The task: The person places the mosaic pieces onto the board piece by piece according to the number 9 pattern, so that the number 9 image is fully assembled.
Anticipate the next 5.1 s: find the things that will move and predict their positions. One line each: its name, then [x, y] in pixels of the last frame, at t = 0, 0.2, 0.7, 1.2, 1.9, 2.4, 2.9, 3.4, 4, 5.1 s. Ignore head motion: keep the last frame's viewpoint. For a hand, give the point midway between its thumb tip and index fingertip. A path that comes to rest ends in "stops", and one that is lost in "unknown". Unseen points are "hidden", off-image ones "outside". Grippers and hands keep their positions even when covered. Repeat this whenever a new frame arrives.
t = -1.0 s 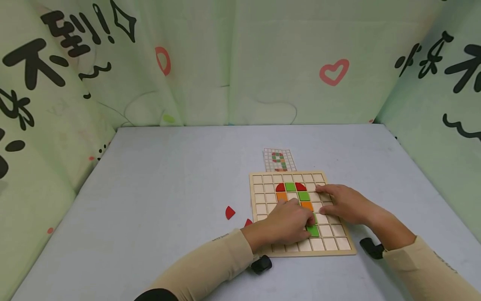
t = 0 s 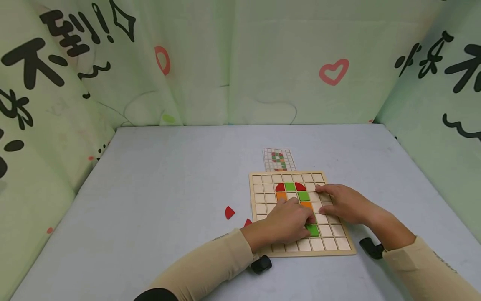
left hand: [317, 228] [317, 228] [317, 228] [317, 228] [313, 224] [302, 220] [289, 215] [277, 213] [260, 214] [258, 219]

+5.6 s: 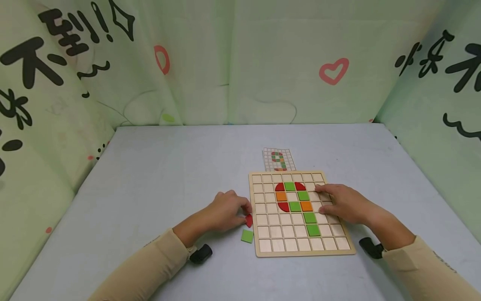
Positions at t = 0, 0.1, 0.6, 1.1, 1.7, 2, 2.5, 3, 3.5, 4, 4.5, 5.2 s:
red quarter-circle mosaic tile: [249, 221] [249, 221] [248, 221] [247, 219] [246, 217] [248, 217] [250, 217] [267, 221] [285, 228] [303, 235] [312, 242] [317, 243]

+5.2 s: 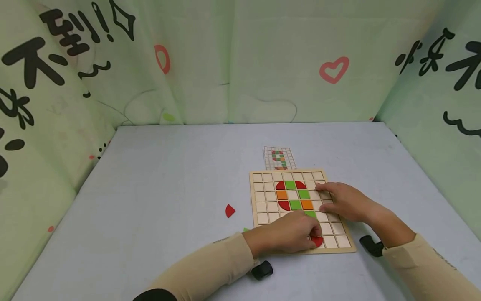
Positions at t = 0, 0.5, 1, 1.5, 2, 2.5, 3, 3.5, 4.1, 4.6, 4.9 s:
left hand: [324, 239] [324, 238] [323, 237] [324, 237] [323, 236] [312, 231] [295, 226] [280, 224] [266, 225] [261, 229] [258, 232]

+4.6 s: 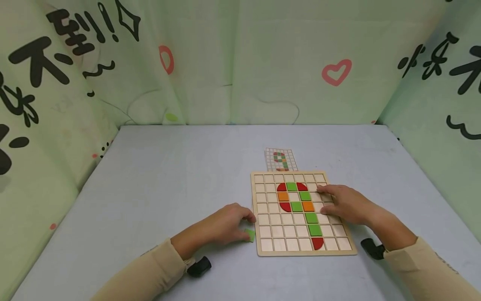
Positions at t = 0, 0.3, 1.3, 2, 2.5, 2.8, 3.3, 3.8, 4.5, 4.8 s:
green square mosaic tile: [250, 236] [249, 235] [250, 235] [258, 231] [279, 232] [290, 235] [302, 238] stops
left hand: [261, 230] [259, 232] [257, 234] [267, 230] [287, 230] [297, 234] [309, 237] stops

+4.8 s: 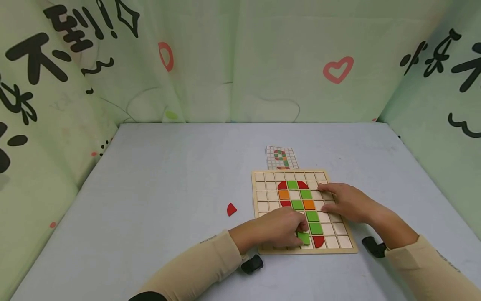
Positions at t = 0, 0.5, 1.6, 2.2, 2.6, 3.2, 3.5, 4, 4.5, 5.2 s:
left hand: [311, 236] [312, 236] [315, 239] [315, 240] [318, 241] [318, 242] [317, 242] [317, 241] [316, 241] [305, 228]

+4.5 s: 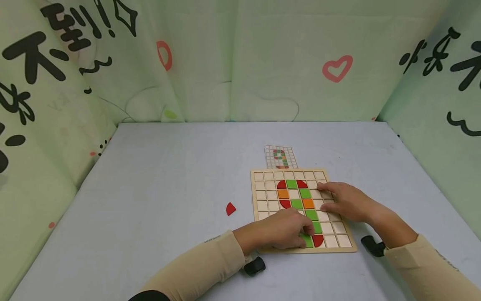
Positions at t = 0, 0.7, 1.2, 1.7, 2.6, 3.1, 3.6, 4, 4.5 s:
red quarter-circle mosaic tile: [230, 208] [230, 208] [230, 208] [230, 208] [231, 209] [231, 211] [232, 211] [233, 211] [242, 212]
left hand: [316, 240] [305, 227] [275, 217] [252, 212] [241, 209] [240, 209] [244, 210] [244, 210] [253, 212]

